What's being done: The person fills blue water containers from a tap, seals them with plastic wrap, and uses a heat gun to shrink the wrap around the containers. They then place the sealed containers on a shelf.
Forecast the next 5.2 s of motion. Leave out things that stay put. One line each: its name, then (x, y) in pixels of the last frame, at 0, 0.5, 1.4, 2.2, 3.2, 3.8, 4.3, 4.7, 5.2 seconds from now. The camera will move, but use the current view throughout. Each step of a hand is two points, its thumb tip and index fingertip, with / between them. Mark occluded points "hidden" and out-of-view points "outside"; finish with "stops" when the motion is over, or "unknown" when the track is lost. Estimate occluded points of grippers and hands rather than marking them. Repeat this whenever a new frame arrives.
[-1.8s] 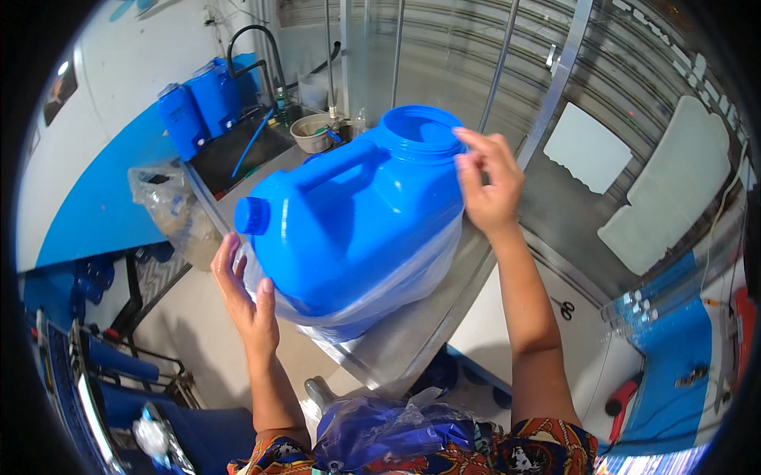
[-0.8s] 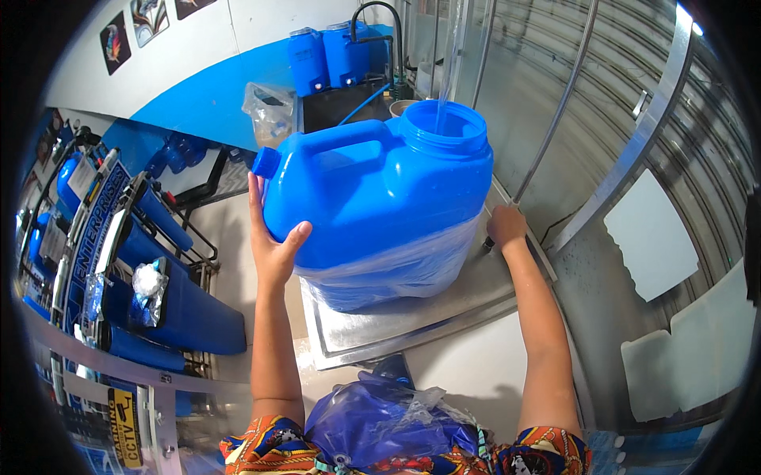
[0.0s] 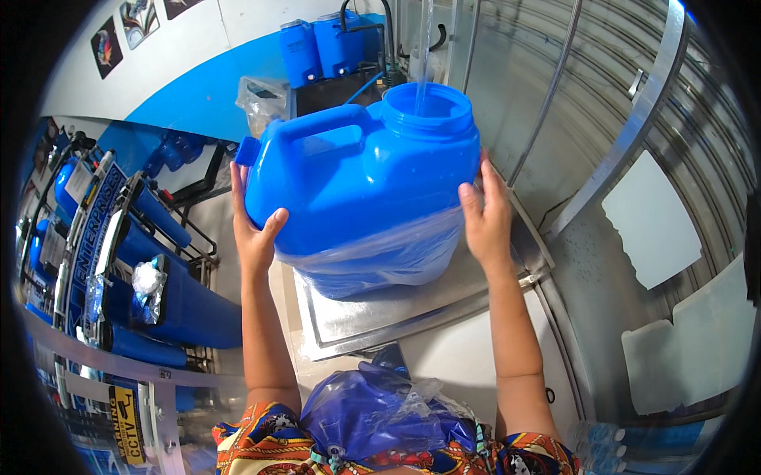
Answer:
blue water container in clear plastic bag: (366, 192) (365, 200) (361, 214) stops
small blue shrink seal: hidden hidden hidden hidden hidden (109, 249) (205, 203) (253, 175) (269, 161)
left hand: (286, 209)/(234, 164) (290, 229)/(231, 180) (201, 260)/(200, 244) (106, 301)/(104, 298) (109, 302)/(103, 299) (109, 254)/(106, 254) (194, 209)/(194, 204) (230, 193)/(238, 163) (266, 184)/(269, 125)
right hand: (460, 184)/(486, 151) (449, 202)/(492, 164) (229, 312)/(212, 305) (157, 271)/(150, 272) (108, 291)/(106, 289) (110, 248)/(112, 249) (209, 199)/(210, 200) (253, 174)/(257, 171) (273, 166)/(284, 157)

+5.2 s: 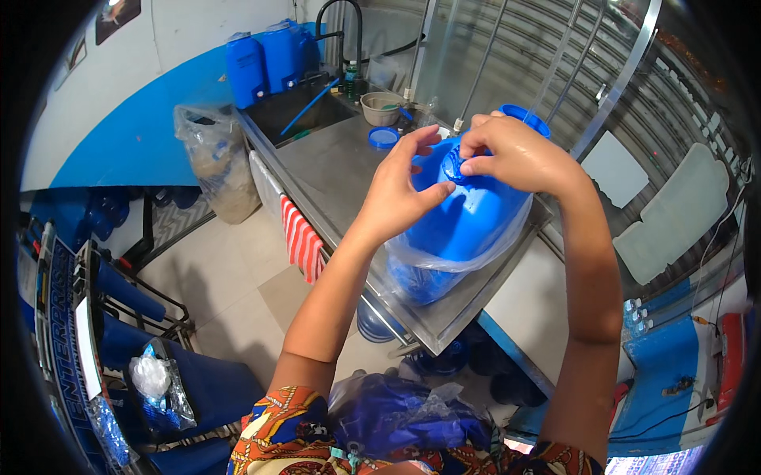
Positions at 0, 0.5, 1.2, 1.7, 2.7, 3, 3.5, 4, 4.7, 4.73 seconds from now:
small blue shrink seal: (455, 166) (450, 155) (452, 163) (452, 163) (452, 163) (442, 155) (446, 157) (456, 166) stops
red heat gun: (618, 400) (618, 400) (618, 400) (605, 395) (614, 289) (676, 277) (693, 274) (675, 239) (669, 248) (670, 245)
left hand: (449, 188)/(438, 130) (455, 173)/(443, 136) (480, 228)/(474, 195) (559, 390)/(565, 386) (437, 179)/(395, 149) (441, 165)/(395, 129) (442, 167)/(399, 124) (423, 178)/(403, 127) (418, 267)/(385, 232) (426, 273)/(395, 237)
right hand: (468, 170)/(472, 162) (459, 159)/(458, 142) (549, 274)/(554, 245) (594, 410)/(606, 403) (594, 314)/(601, 285) (647, 239)/(622, 210) (683, 200)/(635, 186) (645, 181)/(611, 166) (642, 221)/(610, 179) (643, 218)/(613, 179)

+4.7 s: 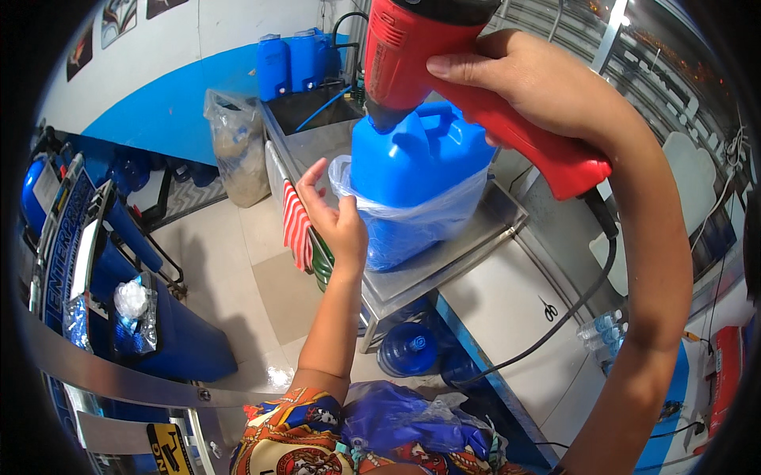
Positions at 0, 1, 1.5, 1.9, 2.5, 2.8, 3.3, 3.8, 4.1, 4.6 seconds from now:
red heat gun: (434, 65) (572, 393) (586, 409) stops
left hand: (346, 197)/(323, 162) (461, 385)/(465, 378) (482, 409)/(487, 403) (487, 431)/(491, 431) outside outside unknown
right hand: (427, 69)/(455, 81) (557, 407)/(576, 399) (542, 405)/(553, 392) (488, 468)/(499, 462) outside outside unknown

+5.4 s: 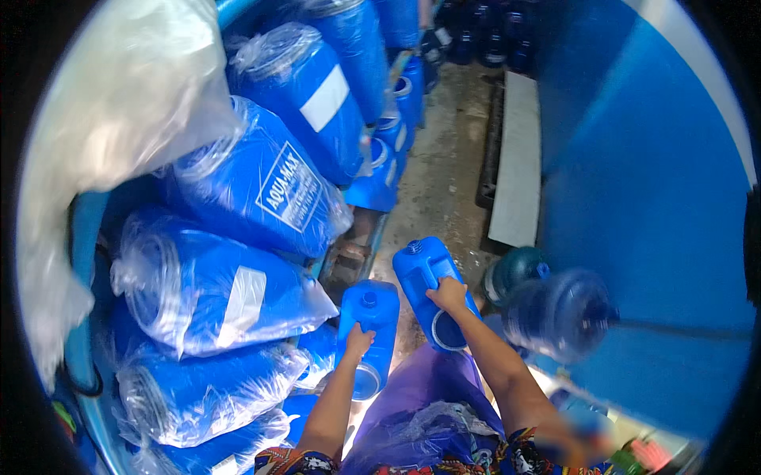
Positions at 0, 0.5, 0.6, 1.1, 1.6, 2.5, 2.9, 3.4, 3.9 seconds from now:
blue water container with white label: (367, 335) (384, 385) (398, 394) (533, 462) outside (693, 430) hidden hidden hidden
blue water container with handwritten marking: (435, 291) (471, 409) (481, 433) outside outside hidden hidden hidden hidden
left hand: (373, 329)/(366, 325) (398, 386)/(395, 377) (415, 398)/(414, 390) outside/(546, 471) outside unknown
right hand: (424, 291)/(435, 285) (469, 428)/(479, 421) (482, 451)/(488, 448) outside outside unknown

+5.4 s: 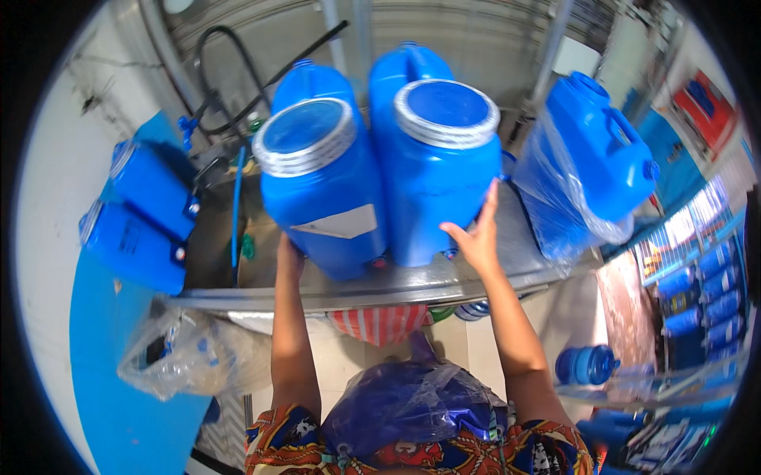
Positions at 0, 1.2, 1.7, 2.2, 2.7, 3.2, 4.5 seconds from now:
blue water container with handwritten marking: (434, 160) (449, 165) stops
round blue water bottle: (586, 365) (586, 365) (586, 365) (586, 365) (588, 364) (593, 332) (572, 282)
left hand: (282, 225)/(297, 218) (584, 371)/(587, 369) (618, 338)/(618, 338) (600, 323)/(598, 322) (592, 323)/(591, 323) (595, 337)/(601, 340) (571, 284)/(580, 279)
right hand: (438, 227)/(494, 179) (607, 356)/(615, 350) (609, 363)/(612, 364) (601, 359)/(600, 381) (597, 370)/(595, 377) (578, 335)/(584, 332) (569, 283)/(568, 280)

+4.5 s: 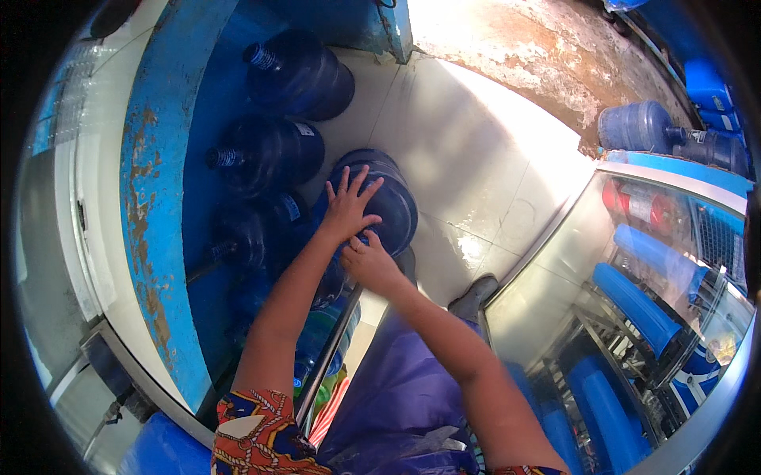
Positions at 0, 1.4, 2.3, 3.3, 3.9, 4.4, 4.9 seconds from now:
blue water container with white label: outside outside outside outside outside outside (253, 474)
round blue water bottle: (369, 204) (325, 183) (325, 183) hidden hidden hidden hidden
left hand: (369, 211)/(372, 182) (422, 279)/(421, 270) (377, 386)/(376, 376) outside outside outside outside
right hand: (350, 264)/(346, 258) (422, 322)/(432, 294) (366, 425)/(363, 413) outside outside outside outside

